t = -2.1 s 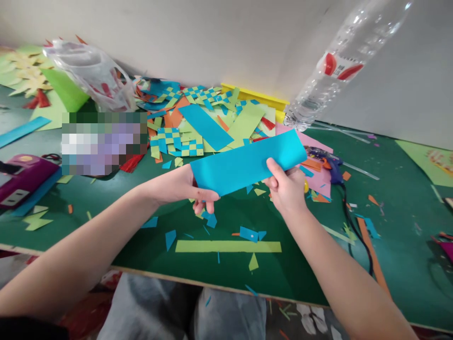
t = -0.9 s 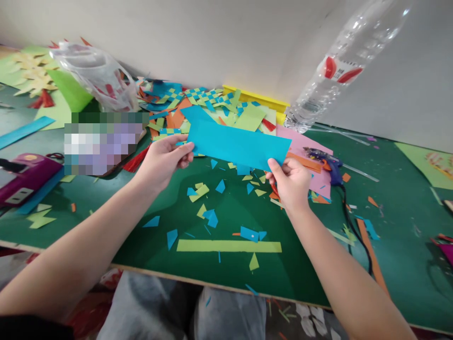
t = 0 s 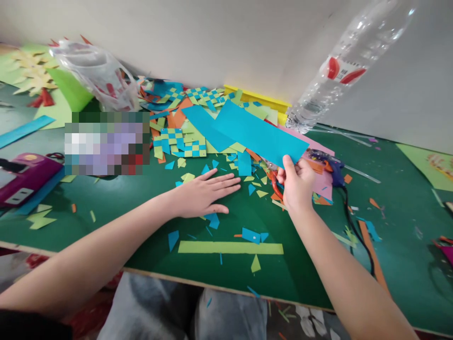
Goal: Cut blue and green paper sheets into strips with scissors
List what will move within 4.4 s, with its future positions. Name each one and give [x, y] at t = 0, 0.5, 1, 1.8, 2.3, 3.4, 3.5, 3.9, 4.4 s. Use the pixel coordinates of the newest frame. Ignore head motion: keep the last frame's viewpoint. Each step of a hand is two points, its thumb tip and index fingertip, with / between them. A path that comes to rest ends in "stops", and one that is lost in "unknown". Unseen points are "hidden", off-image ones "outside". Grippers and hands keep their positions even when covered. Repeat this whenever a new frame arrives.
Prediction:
wide blue paper sheet: [260, 135] [262, 134] [261, 135] [255, 137] [221, 173] [214, 181] [212, 181] [200, 177] [198, 179]
scissors with red and yellow handles: [274, 177] [274, 177] [274, 177] [274, 177] [274, 177] [278, 176] [278, 175] [284, 168] [289, 160]
small blue and green paper scraps: [200, 185] [193, 180] [192, 176] [174, 176] [170, 171] stops
left hand: [230, 213]/[244, 187] [222, 184]/[225, 152] [212, 177]/[214, 149] [195, 163]/[194, 139] [177, 127]/[172, 106] [226, 196]/[239, 186] [226, 195]/[236, 186] [226, 193]/[241, 189] [231, 204]/[249, 190]
right hand: [285, 155]/[288, 168] [287, 155]/[290, 169] [286, 156]/[290, 169] [283, 156]/[283, 166] [254, 174]/[260, 180] [279, 181]/[290, 179] [281, 182]/[288, 179] [286, 178]/[295, 173] [285, 174]/[299, 164]

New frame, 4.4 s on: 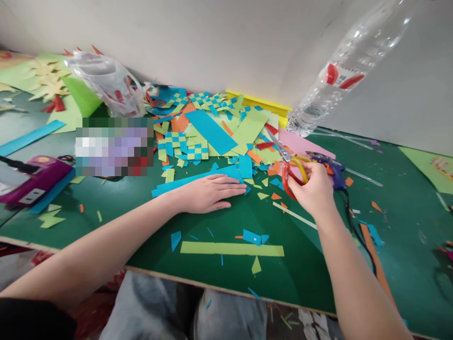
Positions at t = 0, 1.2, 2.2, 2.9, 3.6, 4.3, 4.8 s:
wide blue paper sheet: [200, 181] [202, 180] [202, 179] [201, 179] [201, 179] [206, 183] [209, 187]
scissors with red and yellow handles: [289, 163] [280, 177] [272, 195] [275, 193] [266, 194] stops
left hand: [232, 206]/[250, 192] [226, 188]/[234, 169] [221, 182]/[235, 177] unknown
right hand: [285, 177]/[299, 167] [281, 189]/[284, 171] [278, 204]/[272, 187] [283, 202]/[275, 184] [273, 203]/[265, 187] [273, 205]/[268, 188] [274, 206]/[268, 189]

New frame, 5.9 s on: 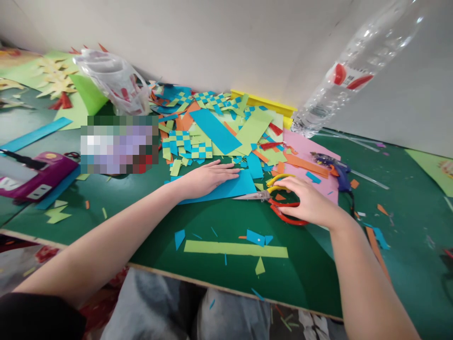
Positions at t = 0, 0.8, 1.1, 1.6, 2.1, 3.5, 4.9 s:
wide blue paper sheet: [214, 187] [214, 187] [214, 187] [215, 186] [216, 187] [219, 189] [223, 186]
scissors with red and yellow handles: [271, 196] [271, 199] [271, 199] [267, 200] [264, 200] [260, 203] [264, 200]
right hand: [278, 208]/[272, 189] [278, 208]/[271, 190] [280, 208]/[271, 192] [272, 211]/[269, 193] [270, 211]/[265, 193] [267, 214]/[262, 196] [270, 210]/[265, 194]

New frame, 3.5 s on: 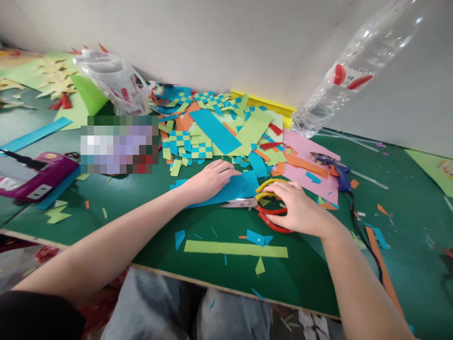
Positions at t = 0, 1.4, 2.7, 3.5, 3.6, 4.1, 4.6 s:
wide blue paper sheet: [219, 189] [223, 186] [226, 187] [228, 187] [228, 187] [228, 187] [234, 185]
left hand: [230, 179]/[240, 175] [226, 183]/[243, 182] [231, 179]/[240, 180] [227, 184]/[244, 184] [227, 184]/[244, 184] [226, 184]/[243, 183] [227, 178]/[242, 176]

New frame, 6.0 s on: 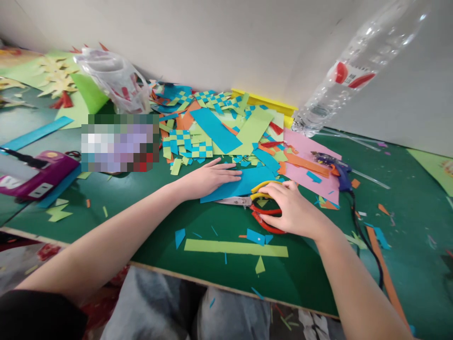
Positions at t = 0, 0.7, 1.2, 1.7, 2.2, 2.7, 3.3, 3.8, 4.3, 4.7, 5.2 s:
wide blue paper sheet: [236, 184] [236, 184] [236, 184] [236, 184] [236, 184] [237, 184] [238, 183] [234, 178] stops
scissors with red and yellow handles: [254, 202] [250, 204] [248, 206] [245, 207] [243, 207] [244, 216] [290, 165] [285, 175] [285, 173] [291, 176] [291, 176]
left hand: [225, 181]/[241, 181] [225, 181]/[242, 180] [225, 181]/[241, 181] [226, 180]/[242, 180] [227, 180]/[242, 180] [229, 179]/[241, 175] [234, 199]/[242, 179] [225, 188]/[229, 188] unknown
right hand: [261, 213]/[257, 198] [256, 215]/[252, 200] [256, 217]/[251, 201] [253, 219]/[248, 200] [249, 218]/[246, 202] [254, 222]/[249, 207] [289, 175]/[302, 166] [288, 178]/[295, 174] [288, 179]/[294, 172] [278, 185]/[275, 172] [267, 196]/[265, 188]

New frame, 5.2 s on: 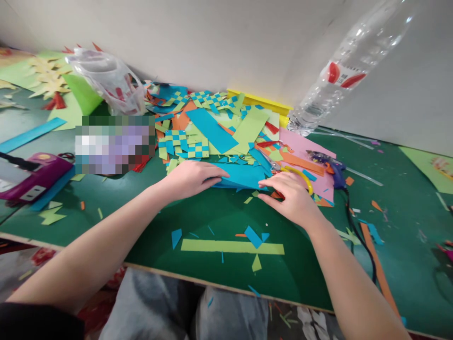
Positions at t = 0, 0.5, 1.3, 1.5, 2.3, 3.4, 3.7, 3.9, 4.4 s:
left hand: [220, 178]/[227, 177] [221, 180]/[227, 177] [228, 191]/[227, 174] [228, 194]/[228, 174] [228, 191]/[227, 175] [229, 193]/[227, 177] [227, 187]/[225, 180] [226, 185]/[225, 180] [227, 189]/[226, 179]
right hand: [261, 195]/[260, 187] [264, 188]/[258, 185] [261, 187]/[256, 185] [260, 191]/[255, 192] [260, 194]/[257, 198] [255, 195]/[253, 195] [257, 192]/[252, 191] stops

